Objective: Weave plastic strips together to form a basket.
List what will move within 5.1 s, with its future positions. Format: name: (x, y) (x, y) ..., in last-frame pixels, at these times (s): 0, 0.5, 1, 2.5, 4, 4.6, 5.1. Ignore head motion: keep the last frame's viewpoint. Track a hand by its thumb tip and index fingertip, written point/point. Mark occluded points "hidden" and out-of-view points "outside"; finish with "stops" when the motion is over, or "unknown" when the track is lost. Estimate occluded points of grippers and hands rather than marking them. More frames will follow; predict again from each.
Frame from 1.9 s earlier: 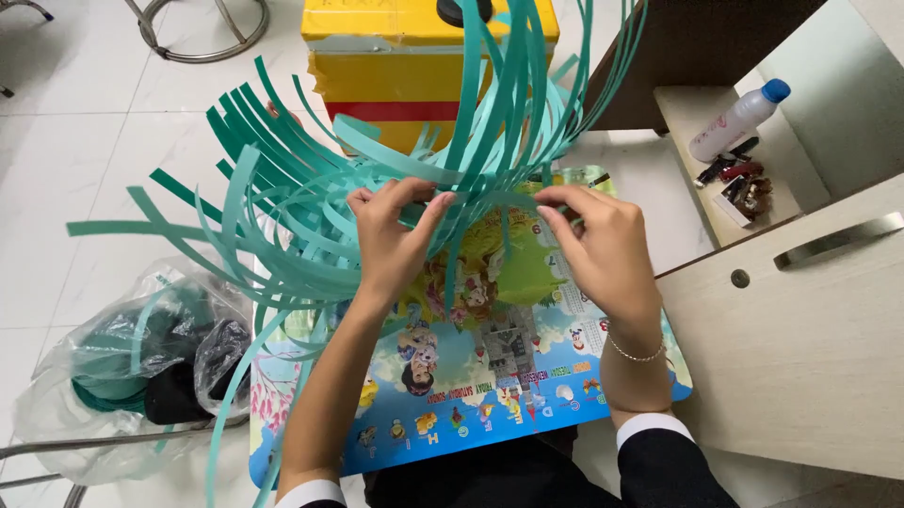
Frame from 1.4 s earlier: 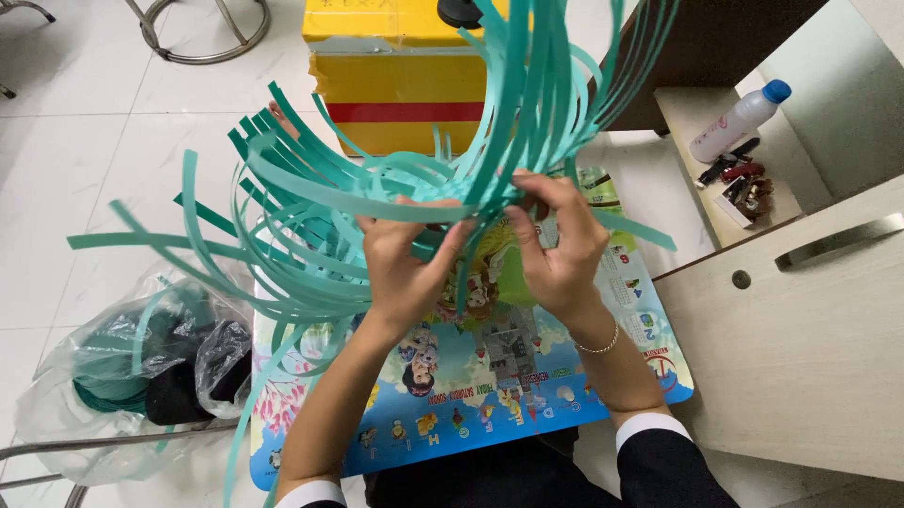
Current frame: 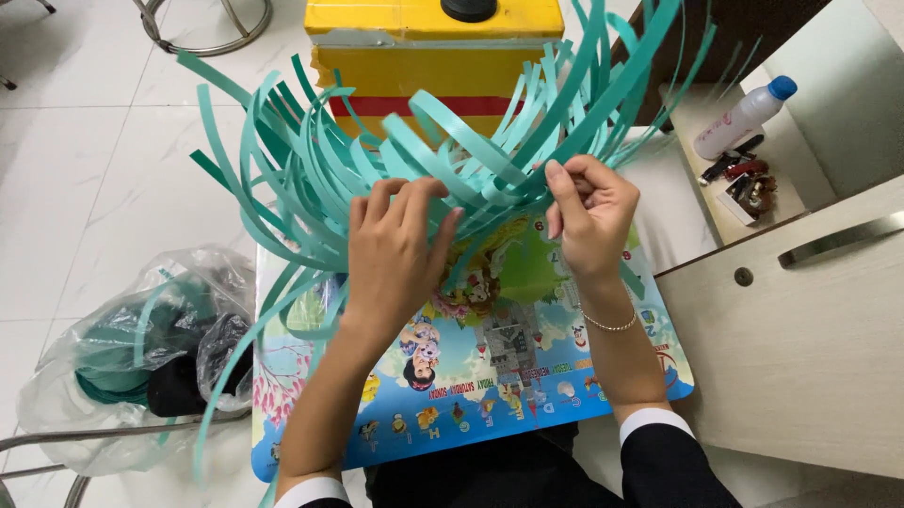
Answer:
partly woven teal plastic strip basket: (438, 190) (453, 226) (457, 223) (452, 246) (457, 236) (444, 239) (448, 246)
left hand: (452, 211)/(444, 195) (494, 254)/(482, 256) (485, 256)/(505, 264) (467, 230)/(472, 223) (474, 228)/(490, 213) (503, 273)/(515, 246) (522, 295)/(534, 229)
right hand: (549, 164)/(547, 185) (602, 234)/(590, 228) (562, 198)/(571, 177) (540, 208)/(532, 200) (579, 189)/(574, 190) (540, 234)/(531, 230) (534, 257)/(531, 252)

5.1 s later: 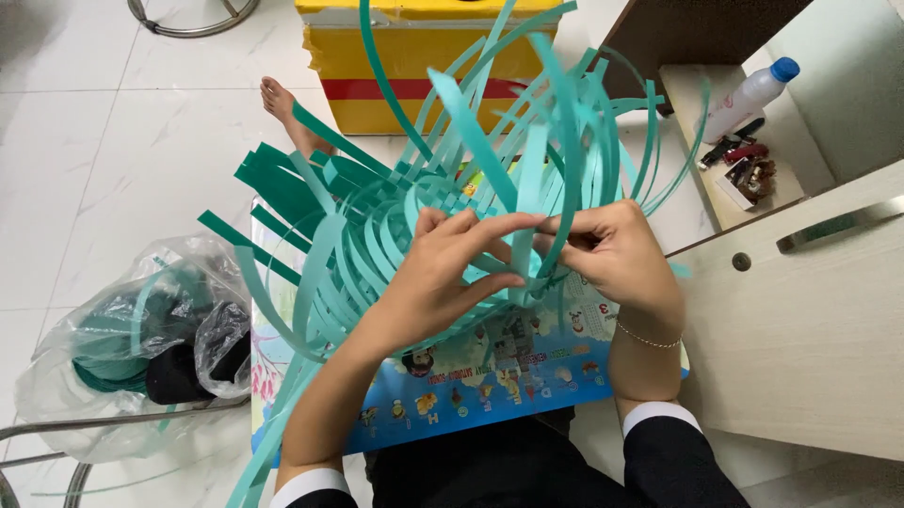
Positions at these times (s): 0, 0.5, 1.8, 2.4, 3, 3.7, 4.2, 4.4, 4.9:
left hand: (522, 283)/(535, 214) (524, 263)/(539, 249) (510, 249)/(513, 196) (494, 224)/(468, 216) (462, 243)/(461, 222) (476, 219)/(458, 214) (504, 223)/(489, 213) (485, 207)/(474, 213) (412, 169)/(407, 226)
right hand: (534, 244)/(531, 238) (539, 247)/(532, 238) (533, 256)/(524, 215) (518, 231)/(524, 179) (545, 178)/(553, 170) (544, 175)/(537, 166) (552, 177)/(558, 161) (563, 173)/(569, 163) (576, 170)/(581, 164)

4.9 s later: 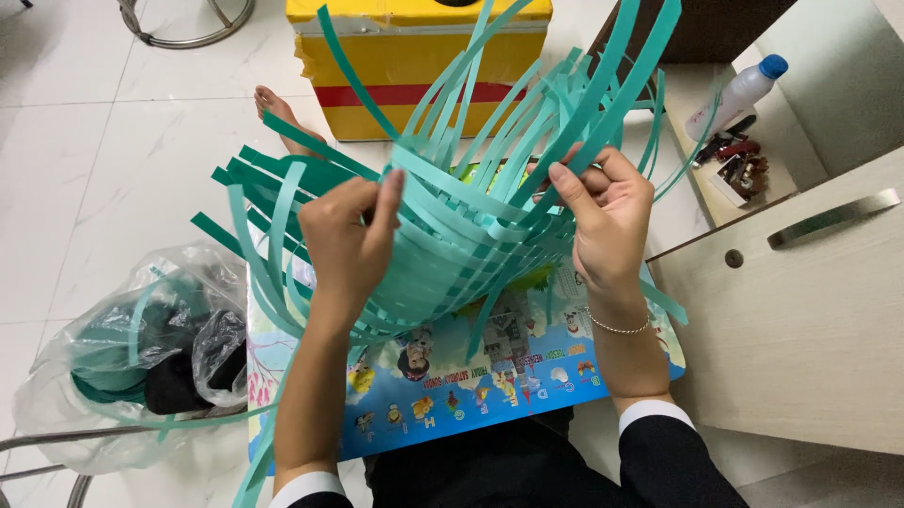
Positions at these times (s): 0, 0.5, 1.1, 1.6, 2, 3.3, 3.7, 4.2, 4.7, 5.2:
left hand: (400, 171)/(397, 227) (485, 213)/(468, 193) (505, 251)/(519, 238) (497, 231)/(511, 215) (512, 249)/(502, 228) (516, 245)/(488, 255) (520, 244)/(494, 254) (527, 261)/(501, 258) (520, 263)/(507, 259) (515, 269)/(499, 267)
right hand: (563, 169)/(568, 162) (578, 155)/(575, 143) (528, 196)/(520, 204) (521, 226)/(506, 222) (542, 260)/(520, 222) (539, 262)/(530, 205) (526, 246)/(523, 228) (514, 253)/(523, 215) (517, 250)/(530, 218) (527, 259)/(527, 222)

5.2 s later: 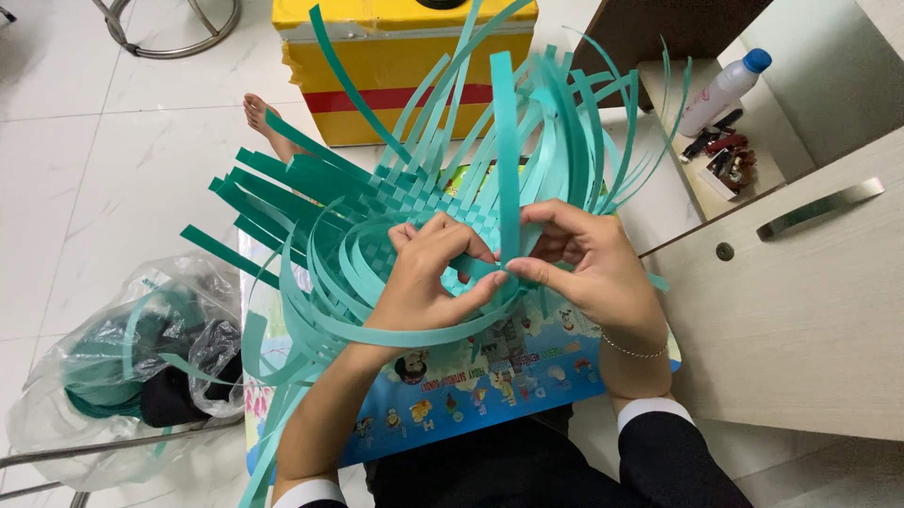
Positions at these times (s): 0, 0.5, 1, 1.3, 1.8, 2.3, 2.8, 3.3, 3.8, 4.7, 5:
partly woven teal plastic strip basket: (438, 240) (439, 240) (435, 238) (438, 240) (422, 227) (421, 226) (416, 223) (410, 240) (392, 234) stops
left hand: (503, 277)/(487, 275) (433, 231)/(415, 173) (502, 259)/(499, 195) (465, 231)/(448, 208) (391, 234)/(378, 217) (361, 225)/(359, 197) (365, 209)/(345, 161) (383, 223)/(378, 174) (428, 363)/(419, 325) (324, 346)/(316, 323) (312, 363)/(317, 348)
right hand: (516, 267)/(515, 229) (534, 195)/(548, 184) (525, 200)/(539, 181) (627, 152)/(624, 126) (709, 128)/(709, 118) (627, 174)/(611, 147) (659, 244)/(647, 228) (465, 270)/(465, 228) (498, 275)/(515, 244) (508, 272)/(525, 244) (507, 274)/(525, 243)

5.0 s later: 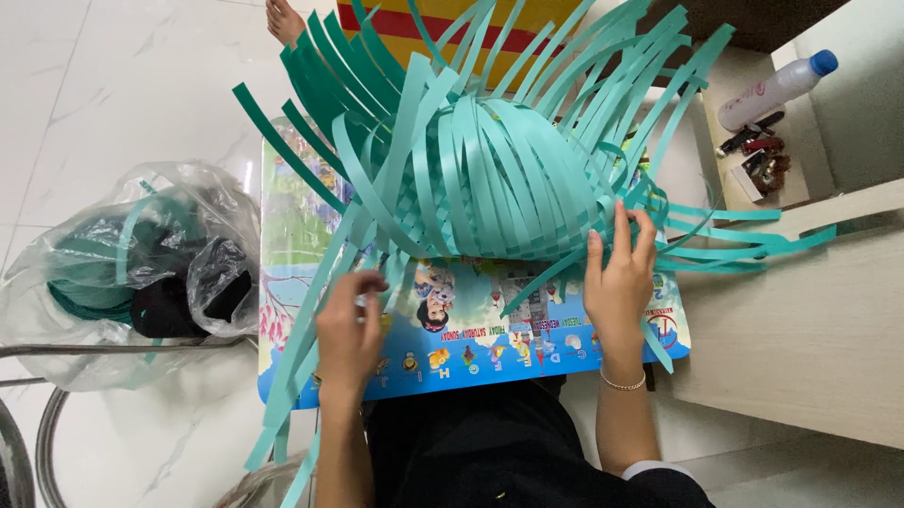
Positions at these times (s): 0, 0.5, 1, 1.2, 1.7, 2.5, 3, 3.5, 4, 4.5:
partly woven teal plastic strip basket: (477, 169) (481, 166) (495, 160) (507, 157) (568, 163) (494, 192) (472, 208) (471, 220) (478, 217) (493, 216)
left hand: (372, 294)/(381, 280) (431, 252)/(420, 245) (421, 238)/(412, 248) (449, 235)/(442, 241) (531, 228)/(523, 231) (422, 273)/(417, 271) (402, 318)/(393, 296) (497, 361)/(509, 333) (554, 295)/(530, 279) (571, 284)/(549, 284)
right hand: (593, 235)/(616, 206) (605, 233)/(627, 207) (634, 245)/(667, 216) (627, 245)/(692, 209) (604, 255)/(659, 219) (619, 272)/(624, 257) (612, 271)/(611, 262) (604, 263)/(604, 244) (603, 275)/(607, 254) (629, 257)/(622, 246)

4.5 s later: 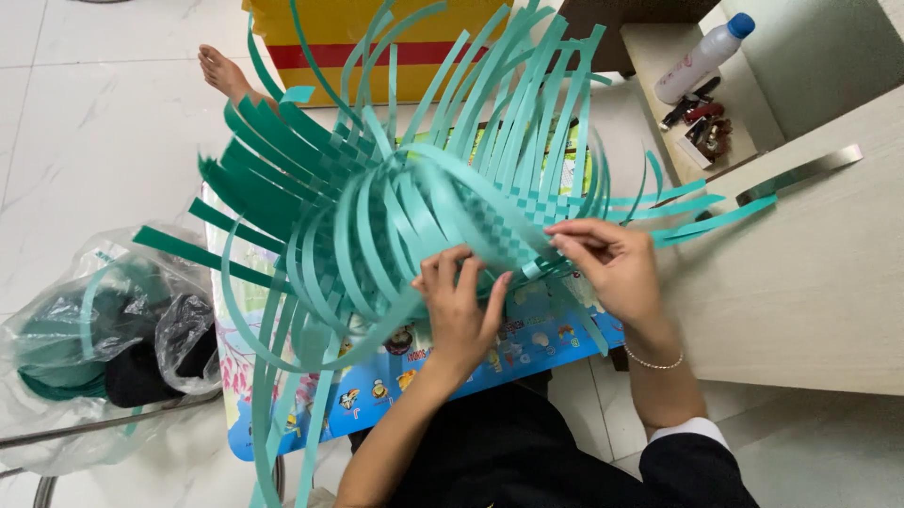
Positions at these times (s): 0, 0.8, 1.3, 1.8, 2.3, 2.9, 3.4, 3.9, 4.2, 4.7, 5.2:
partly woven teal plastic strip basket: (417, 219) (436, 215) (420, 219) (406, 219) (408, 210) (380, 181) (376, 154) (383, 166) (389, 176) (436, 207) (465, 239)
left hand: (507, 272)/(486, 276) (475, 254)/(474, 246) (491, 288)/(478, 276) (496, 266)/(495, 271) (472, 203)/(460, 194) (359, 118)/(343, 103) (294, 104)/(276, 93) (334, 110)/(318, 100) (382, 128)/(370, 114) (580, 274)/(612, 257) (615, 337)/(618, 347)
right hand: (553, 236)/(544, 226) (578, 224)/(590, 191) (523, 253)/(515, 236) (531, 265)/(525, 252) (495, 187)/(498, 197) (604, 119)/(578, 107) (711, 114)/(677, 112) (648, 130)/(638, 131) (478, 198)/(474, 174) (600, 271)/(589, 237) (623, 289)/(621, 309)

